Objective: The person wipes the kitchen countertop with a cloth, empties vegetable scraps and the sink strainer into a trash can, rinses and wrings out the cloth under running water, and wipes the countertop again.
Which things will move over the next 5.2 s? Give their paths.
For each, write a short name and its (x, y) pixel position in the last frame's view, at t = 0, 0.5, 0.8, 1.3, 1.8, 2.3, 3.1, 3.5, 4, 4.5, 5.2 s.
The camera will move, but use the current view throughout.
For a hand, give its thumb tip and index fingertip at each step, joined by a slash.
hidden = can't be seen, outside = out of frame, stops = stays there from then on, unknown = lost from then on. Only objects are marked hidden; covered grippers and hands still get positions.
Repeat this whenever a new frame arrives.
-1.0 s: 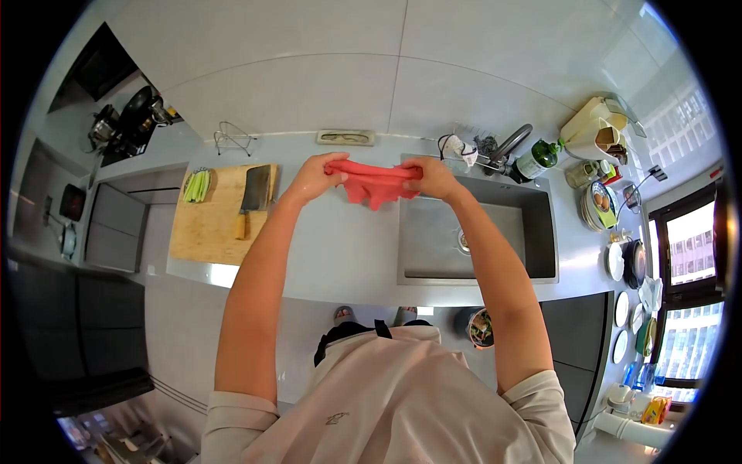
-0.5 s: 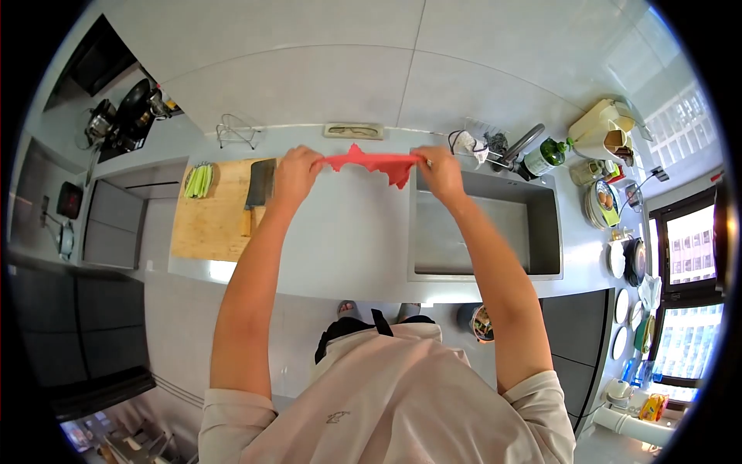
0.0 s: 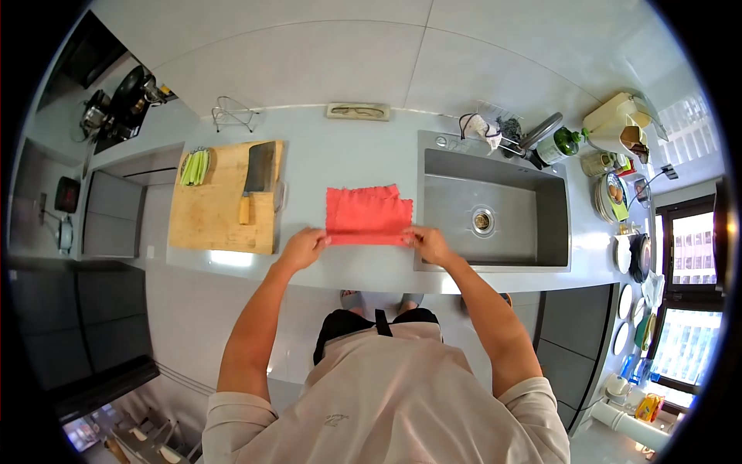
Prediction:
red cleaning cloth: (369, 217) (366, 202) (366, 208) (351, 225) (331, 195) (374, 166) (414, 258) (416, 262) (445, 276) (489, 281) (559, 278)
left hand: (327, 242)/(323, 241) (347, 229)/(351, 209) (347, 232)/(347, 209) (301, 239)/(298, 218) (302, 220)/(298, 198) (314, 221)/(312, 199) (366, 241)/(372, 224) (393, 249)/(401, 229) (419, 282)/(437, 272) (466, 292)/(486, 283) (550, 289)/(558, 281)
right hand: (406, 241)/(402, 232) (399, 206)/(414, 195) (395, 217)/(405, 210) (338, 246)/(329, 235) (313, 209)/(304, 194) (355, 159)/(365, 143) (392, 263)/(395, 242) (426, 280)/(443, 276) (454, 290)/(457, 276) (496, 299)/(500, 284) (563, 291)/(568, 280)

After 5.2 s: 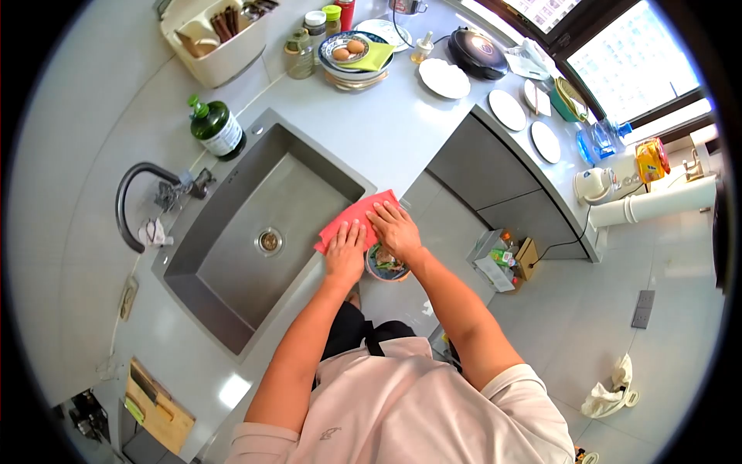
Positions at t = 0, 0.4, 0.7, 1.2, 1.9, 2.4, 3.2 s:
red cleaning cloth: (358, 224) (387, 175) (390, 132) (384, 118) (375, 135) (368, 130) (379, 139)
left hand: (359, 247)/(361, 226) (381, 201)/(387, 179) (394, 154)/(393, 136) (382, 143)/(371, 128) (368, 174)/(356, 160) (357, 171)/(342, 158) (370, 173)/(360, 156)
right hand: (377, 229)/(371, 212) (400, 178)/(399, 160) (403, 132)/(397, 116) (399, 109)/(404, 99) (378, 126)/(378, 123) (363, 142)/(358, 122) (378, 153)/(368, 134)

